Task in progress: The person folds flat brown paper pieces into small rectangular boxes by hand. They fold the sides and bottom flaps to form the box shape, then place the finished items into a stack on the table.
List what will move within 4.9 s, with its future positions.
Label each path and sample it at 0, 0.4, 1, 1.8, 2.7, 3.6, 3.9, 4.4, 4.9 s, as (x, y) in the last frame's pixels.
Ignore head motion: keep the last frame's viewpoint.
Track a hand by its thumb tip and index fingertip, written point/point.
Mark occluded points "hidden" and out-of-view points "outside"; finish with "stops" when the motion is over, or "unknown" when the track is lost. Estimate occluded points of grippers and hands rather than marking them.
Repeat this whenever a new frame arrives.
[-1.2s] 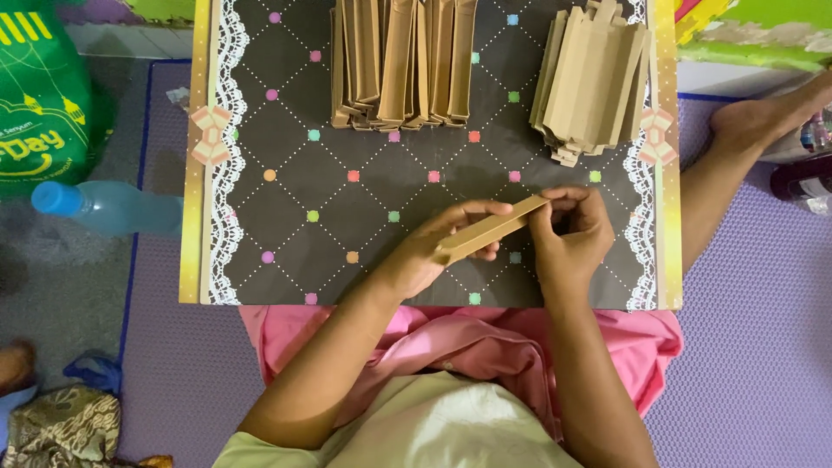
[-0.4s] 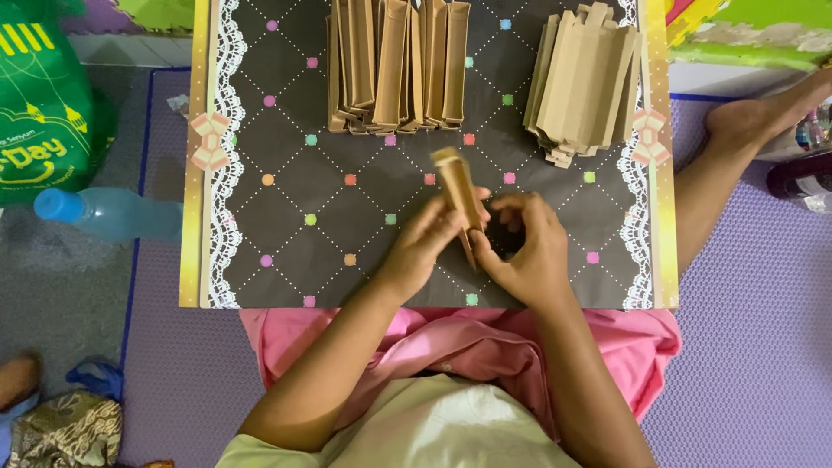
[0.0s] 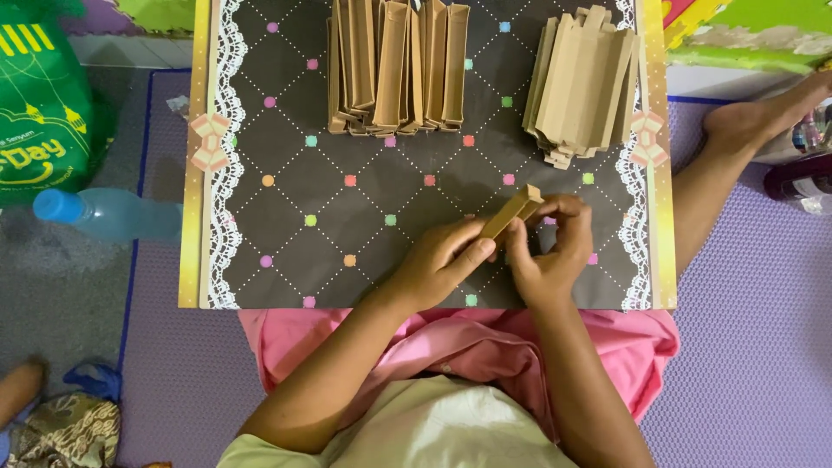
folded brown paper box: (501, 225) (487, 236) (490, 238) (487, 238) (477, 245) (479, 217) (478, 218) (469, 229) (470, 230)
left hand: (494, 243)/(501, 250) (479, 238)/(498, 193) (481, 240)/(505, 198) (479, 240)/(504, 203) (480, 236)/(503, 201) (424, 227)/(420, 171) (422, 245)/(424, 194) (422, 237)/(424, 219) (423, 238)/(427, 214)
right hand: (514, 217)/(544, 210) (539, 199)/(540, 176) (531, 203)/(524, 195) (523, 213)/(549, 190) (512, 212)/(519, 201) (546, 213)/(557, 174) (520, 235)/(531, 186) (509, 240)/(517, 217) (509, 240)/(515, 223)

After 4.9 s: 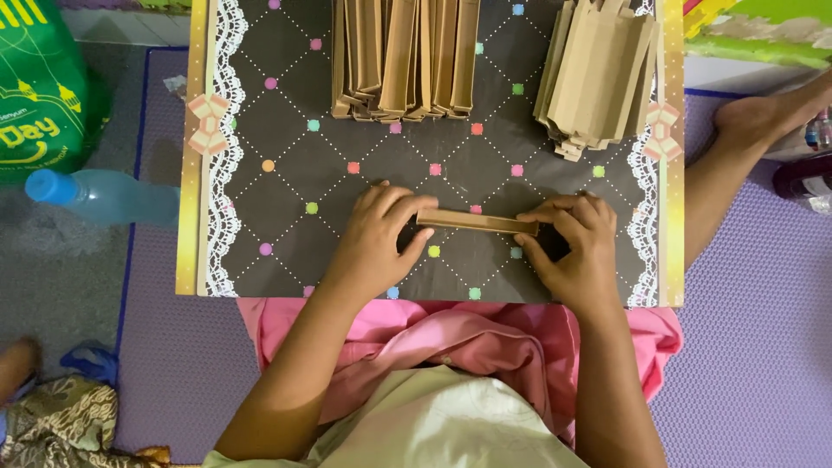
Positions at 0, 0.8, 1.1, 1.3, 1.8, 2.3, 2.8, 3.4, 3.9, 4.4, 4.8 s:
folded brown paper box: (477, 222) (480, 221) (478, 226) (478, 224) (471, 199) (503, 43) (455, 44) stops
flat brown paper piece: (599, 72) (599, 72) (599, 72) (599, 72) (599, 72) (599, 72) (599, 72) (602, 76) (608, 68) (473, 253) (459, 254)
left hand: (428, 229)/(434, 205) (423, 236)/(425, 227) (443, 231)/(434, 226) (438, 225)/(435, 227) (424, 199)/(418, 142) (447, 210)/(419, 147) (445, 209)/(418, 147) (446, 209)/(419, 146) (446, 210)/(419, 146) (455, 260)/(477, 222) (512, 289)/(510, 224)
right hand: (516, 234)/(523, 216) (515, 231)/(531, 218) (518, 232)/(526, 222) (518, 231)/(526, 227) (511, 249)/(510, 248) (484, 131)/(502, 137) (479, 115)/(481, 81) (542, 140)/(563, 113) (611, 128)/(629, 81) (494, 282)/(492, 279) (489, 295)/(499, 283)

